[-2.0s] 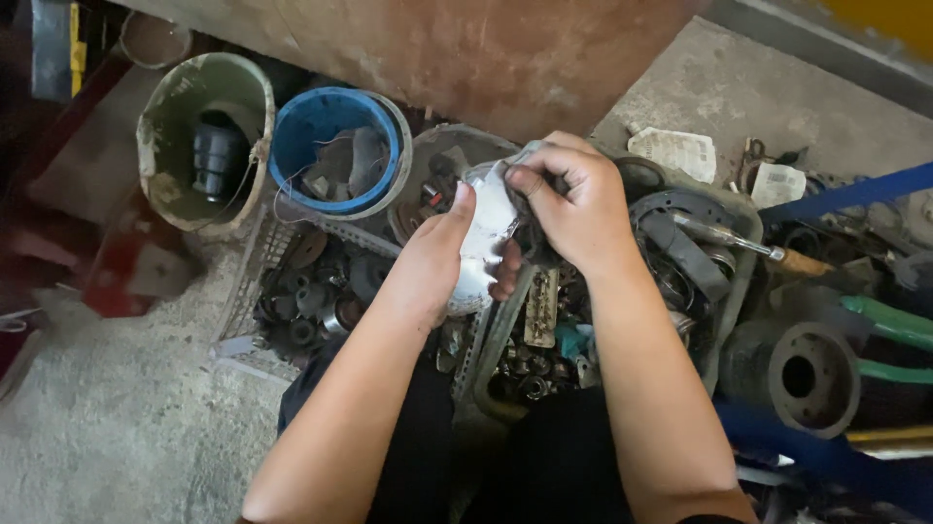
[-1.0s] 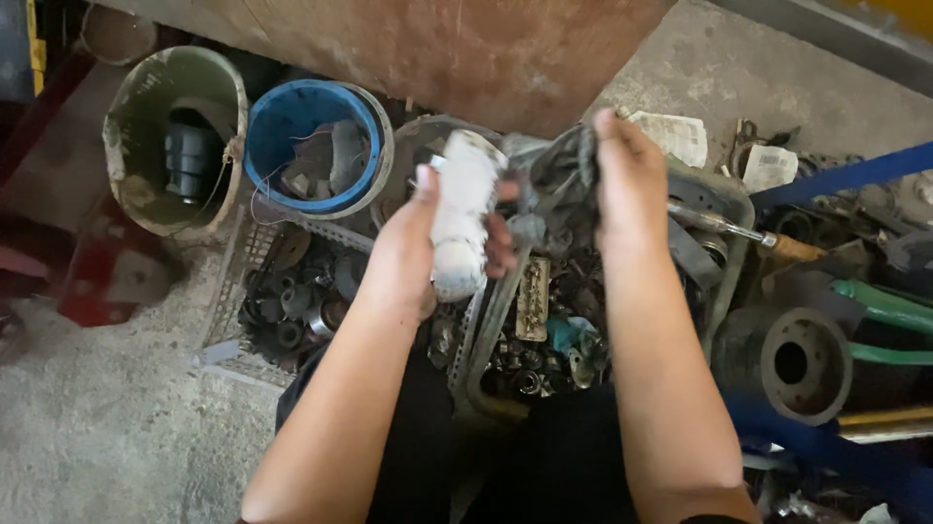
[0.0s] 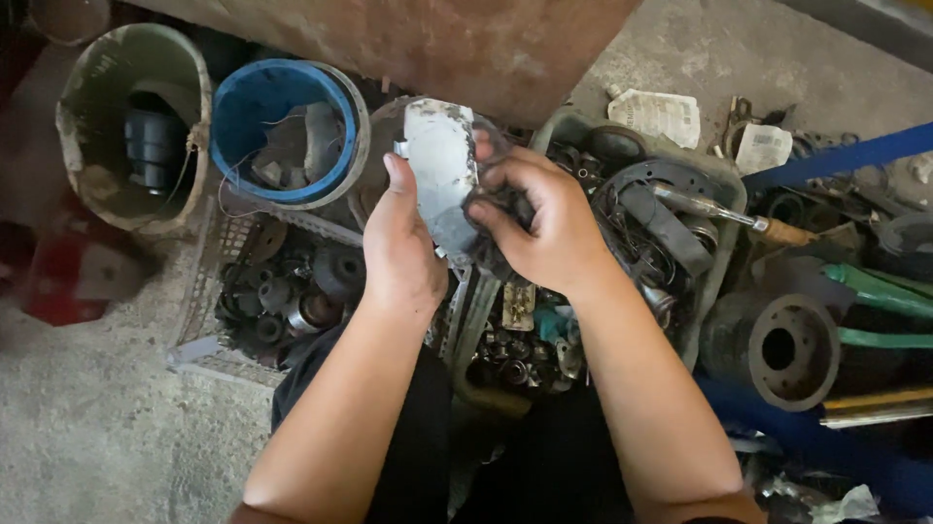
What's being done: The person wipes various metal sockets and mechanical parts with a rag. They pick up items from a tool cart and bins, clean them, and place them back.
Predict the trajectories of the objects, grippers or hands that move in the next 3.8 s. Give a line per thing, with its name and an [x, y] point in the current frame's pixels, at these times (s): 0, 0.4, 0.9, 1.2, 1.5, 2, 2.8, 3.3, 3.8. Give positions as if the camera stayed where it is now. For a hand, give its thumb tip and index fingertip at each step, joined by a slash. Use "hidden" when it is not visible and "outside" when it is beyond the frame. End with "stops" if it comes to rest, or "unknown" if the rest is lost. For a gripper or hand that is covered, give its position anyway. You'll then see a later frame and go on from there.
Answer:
silver-grey brake pad: [442, 178] [414, 172] [350, 172] [289, 177] hidden [310, 190] stops
dirty grey rag: [499, 218] [525, 232] [490, 241] [462, 239] [455, 239] [440, 229] [460, 201] [550, 204] [516, 211]
left hand: [385, 155]/[462, 136] [354, 154]/[428, 123] [339, 147]/[410, 120] [292, 143]/[359, 111] [267, 163]/[318, 137] [248, 178]/[274, 167] [242, 185]/[262, 165] [280, 155]/[312, 128] [313, 129]/[333, 104]
right hand: [482, 209]/[490, 189] [509, 201]/[501, 187] [465, 207]/[461, 187] [434, 220]/[436, 196] [408, 209]/[413, 186] [404, 187]/[410, 188] [437, 161]/[445, 153] [519, 179]/[525, 170] [493, 170]/[498, 163]

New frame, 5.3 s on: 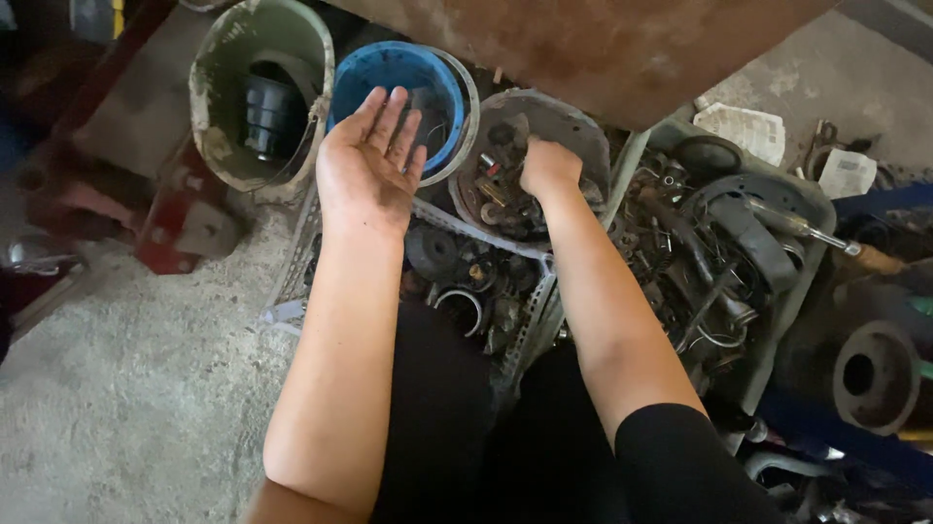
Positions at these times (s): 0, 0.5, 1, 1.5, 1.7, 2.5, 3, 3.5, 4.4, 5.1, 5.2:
dirty grey rag: [571, 189] [560, 183] [545, 176] [546, 186] [567, 180] [589, 146] [590, 161] [586, 171] [575, 104] [553, 135] [549, 135]
small chrome socket: hidden hidden [509, 137] [514, 120] [531, 118] [589, 146] [644, 166] [622, 146] [587, 122] stops
left hand: [365, 107]/[383, 87] [357, 96]/[377, 75] [396, 105]/[414, 88] [502, 123]/[491, 95] [507, 123]/[494, 80] [539, 156]/[540, 120] [559, 167]/[555, 146] [553, 146]/[550, 130] [524, 127]/[505, 128] [508, 118]/[490, 126] [513, 116]/[494, 125]
right hand: [532, 172]/[530, 151] [546, 159]/[548, 147] [521, 136]/[528, 127] [522, 130]/[529, 112] [571, 100]/[574, 95] [581, 172]/[589, 137] [600, 175]/[598, 149] [588, 165]/[597, 140] [576, 148]/[584, 112] [538, 107]/[552, 87] [536, 107]/[554, 92]

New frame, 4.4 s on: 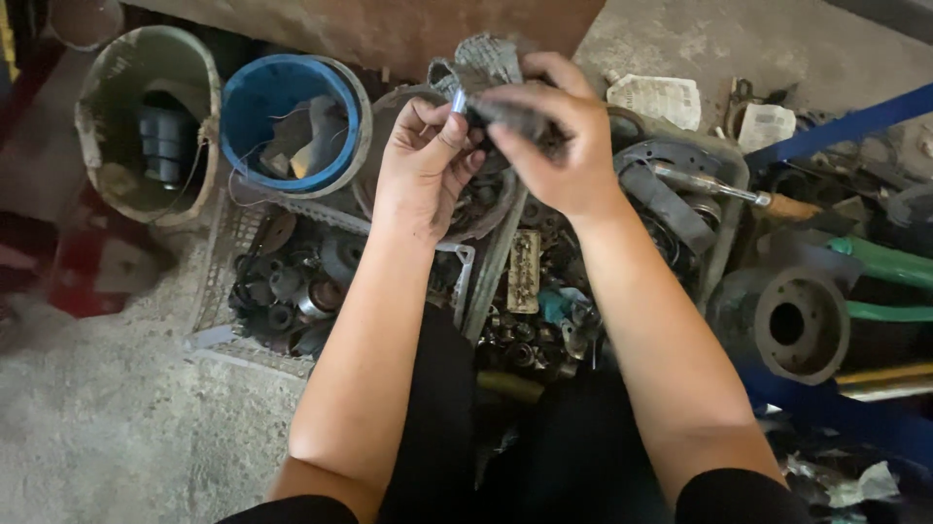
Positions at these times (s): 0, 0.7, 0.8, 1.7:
dirty grey rag: [493, 90] [481, 123] [477, 123] [489, 128]
left hand: [456, 119]/[440, 123] [435, 113]/[422, 123] stops
right hand: [504, 132]/[501, 97] [461, 98]/[470, 78] [460, 99]/[472, 82] [465, 116]/[473, 75]

